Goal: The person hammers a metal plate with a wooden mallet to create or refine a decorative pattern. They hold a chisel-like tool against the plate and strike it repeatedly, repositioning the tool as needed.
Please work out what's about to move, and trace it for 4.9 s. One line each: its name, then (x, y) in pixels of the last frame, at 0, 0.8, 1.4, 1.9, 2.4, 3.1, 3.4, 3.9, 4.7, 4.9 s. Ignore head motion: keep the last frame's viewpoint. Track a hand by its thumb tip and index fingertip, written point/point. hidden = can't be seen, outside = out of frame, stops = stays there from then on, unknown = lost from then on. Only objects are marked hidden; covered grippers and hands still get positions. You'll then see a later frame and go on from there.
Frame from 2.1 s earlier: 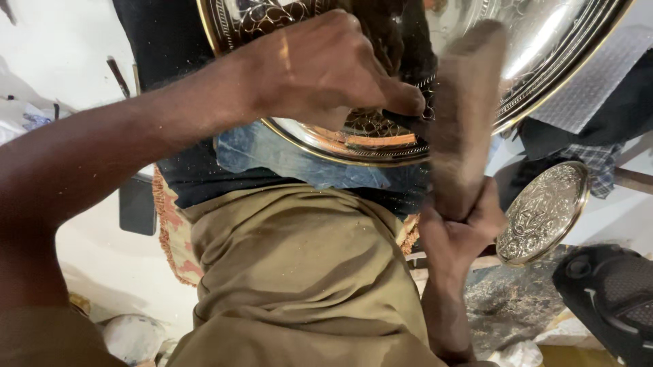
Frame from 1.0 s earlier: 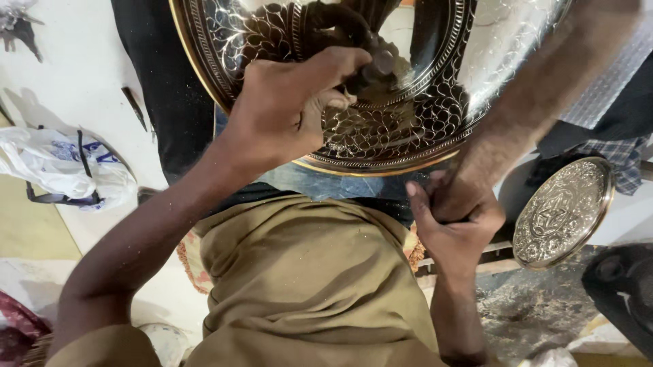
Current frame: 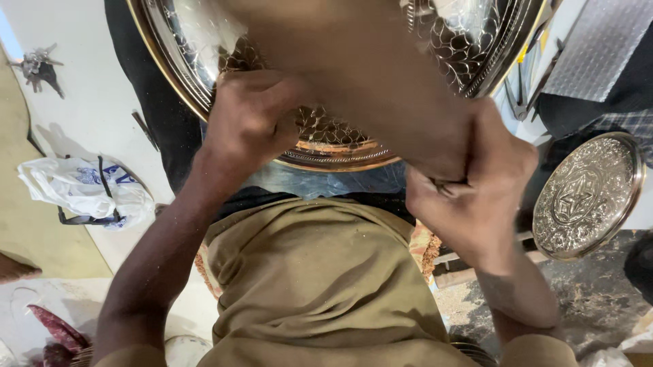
wooden mallet stick: (357, 71) (354, 65) (420, 62) (435, 53) (388, 53) (382, 68) (385, 45) (561, 32) (545, 78) (558, 97)
small metal chisel: (334, 99) (323, 94) (335, 92) (344, 90) (346, 88) (347, 93) (351, 93) (384, 99) (391, 102) (390, 102)
left hand: (277, 104)/(304, 96) (278, 90)/(314, 84) (280, 93)/(322, 75) (288, 102)/(334, 70) (316, 93)/(344, 66) (298, 95)/(352, 72) (305, 87)/(364, 70) (327, 85)/(385, 72) (327, 78)/(400, 69) (323, 75)/(401, 69)
right hand: (420, 147)/(447, 131) (420, 167)/(437, 125) (404, 143)/(435, 105) (415, 137)/(448, 103) (431, 149)/(449, 129) (416, 168)/(444, 133) (418, 150)/(453, 122) (426, 162)/(452, 141) (425, 167)/(457, 144) (432, 172)/(458, 150)

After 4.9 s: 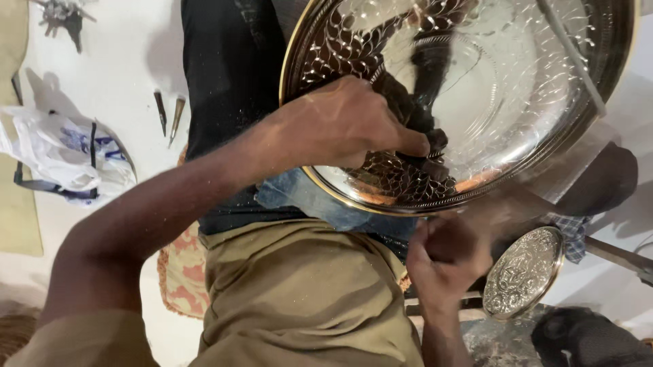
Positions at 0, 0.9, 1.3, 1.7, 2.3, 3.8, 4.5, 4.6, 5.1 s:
wooden mallet stick: (536, 194) (542, 225) (472, 143) (518, 165) (530, 178) (469, 143) (538, 165) (465, 142) (527, 171)
small metal chisel: (420, 163) (414, 160) (410, 157) (412, 160) (409, 158) (392, 154) (389, 152) (388, 150) (391, 156)
left hand: (368, 123)/(437, 140) (359, 127)/(426, 140) (364, 123)/(428, 141) (367, 121)/(429, 140) (361, 121)/(424, 139) (350, 122)/(410, 141) (340, 116)/(392, 134) (343, 116)/(402, 133) (358, 122)/(412, 132)
right hand: (424, 225)/(451, 213) (424, 219)/(456, 207) (423, 223)/(443, 211) (416, 220)/(436, 210) (413, 210)/(437, 203) (405, 213)/(429, 203) (402, 209)/(425, 211) (404, 208)/(426, 209) (405, 207)/(422, 205)

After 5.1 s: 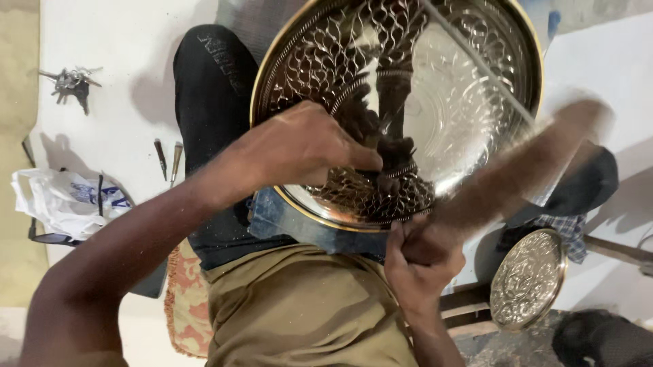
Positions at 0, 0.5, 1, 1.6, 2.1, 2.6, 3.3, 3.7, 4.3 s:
wooden mallet stick: (505, 178) (563, 191) (434, 206) (437, 188) (420, 157) (380, 136) (344, 163) (357, 114) (345, 144)
small metal chisel: (375, 177) (398, 158) (377, 167) (361, 173) (329, 178) (333, 190) (329, 198) (336, 194) (335, 196)
left hand: (341, 149)/(392, 153) (357, 172)/(391, 151) (348, 320)/(391, 316) (351, 197)/(369, 166) (314, 196)/(340, 175) (310, 204)/(331, 181) (305, 205)/(332, 182) (304, 210)/(333, 182) (306, 219)/(334, 189)
right hand: (397, 223)/(413, 220) (409, 254)/(431, 238) (373, 283)/(386, 261) (391, 255)/(408, 240) (401, 233)/(421, 226) (396, 235)/(413, 205) (420, 244)/(424, 204) (413, 244)/(418, 210) (408, 243)/(418, 208)

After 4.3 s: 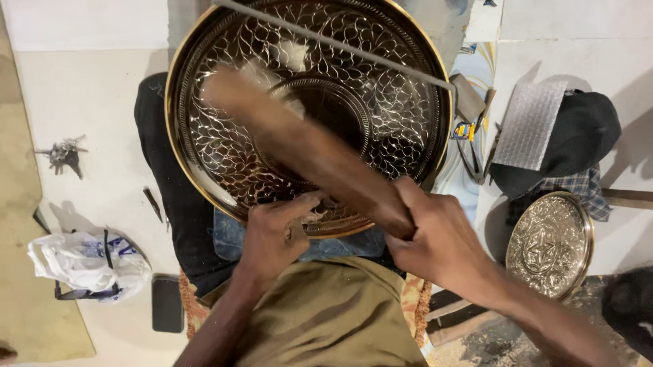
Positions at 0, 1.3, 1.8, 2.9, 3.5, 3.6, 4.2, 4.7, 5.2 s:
wooden mallet stick: (311, 153) (473, 119) (449, 141) (312, 152) (308, 186) (269, 165) (257, 161) (294, 186) (270, 170)
small metal chisel: (321, 204) hidden (308, 186) (313, 198) hidden hidden hidden hidden hidden
left hand: (298, 232)/(318, 197) (352, 287)/(345, 239) (315, 216)/(317, 189) (304, 199)/(317, 184) (299, 204)/(306, 192) (300, 203)/(307, 187) (298, 208)/(302, 207) (297, 206)/(310, 194) (298, 203)/(308, 195)
right hand: (395, 238)/(397, 200) (400, 233)/(417, 212) (390, 239)/(406, 222) (421, 215)/(418, 188) (433, 215)/(433, 200) (423, 218)/(429, 200) (430, 216)/(424, 203) (428, 218)/(424, 202) (417, 216)/(413, 198)

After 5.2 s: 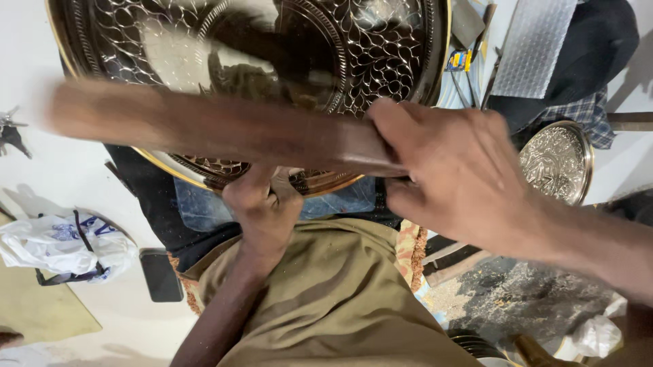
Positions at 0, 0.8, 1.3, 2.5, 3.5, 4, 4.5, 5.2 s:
wooden mallet stick: (235, 127) (228, 87) (227, 103) (280, 82) (317, 90) (299, 129) (313, 121) (347, 128)
small metal chisel: hidden (293, 162) (292, 173) (296, 162) (305, 159) (306, 161) (306, 163) (315, 163)
left hand: (277, 162)/(286, 152) (281, 177)/(280, 152) (276, 177)/(283, 150) (280, 188)/(288, 154) (275, 188)/(296, 149) (280, 197)/(298, 152) (278, 193)/(304, 145) (279, 177)/(310, 153)
right hand: (407, 164)/(401, 144) (416, 178)/(401, 147) (420, 177)/(400, 152) (406, 187)/(401, 150) (394, 201)/(393, 146) (394, 205)/(400, 168) (393, 204)/(400, 175) (387, 202)/(396, 178)

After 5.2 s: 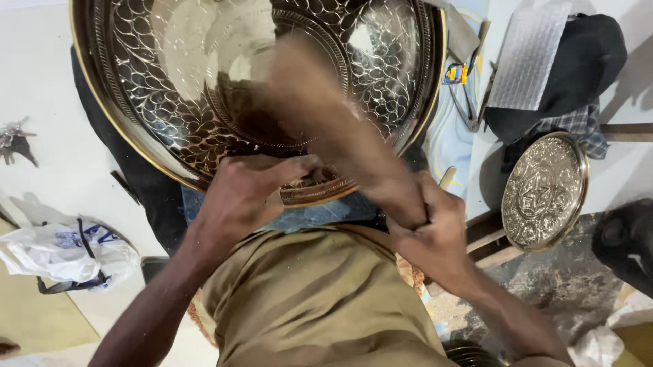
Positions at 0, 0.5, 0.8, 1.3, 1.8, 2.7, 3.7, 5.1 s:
wooden mallet stick: (349, 138) (392, 148) (341, 154) (359, 124) (289, 112) (254, 117) (328, 111) (393, 149)
small metal chisel: (318, 171) (325, 177) (313, 170) (290, 159) hidden hidden (300, 165) (321, 157)
left hand: (282, 186)/(313, 162) (281, 186)/(319, 162) (271, 184)/(316, 165) (266, 166)/(289, 146) (259, 179)/(288, 149) (258, 178)/(287, 148) (258, 189)/(285, 161) (279, 170)/(323, 140)
right hand: (389, 210)/(398, 186) (399, 223)/(410, 190) (395, 225)/(409, 195) (362, 229)/(380, 207) (389, 208)/(392, 178) (393, 209)/(386, 176) (377, 203)/(382, 162) (361, 229)/(377, 214)

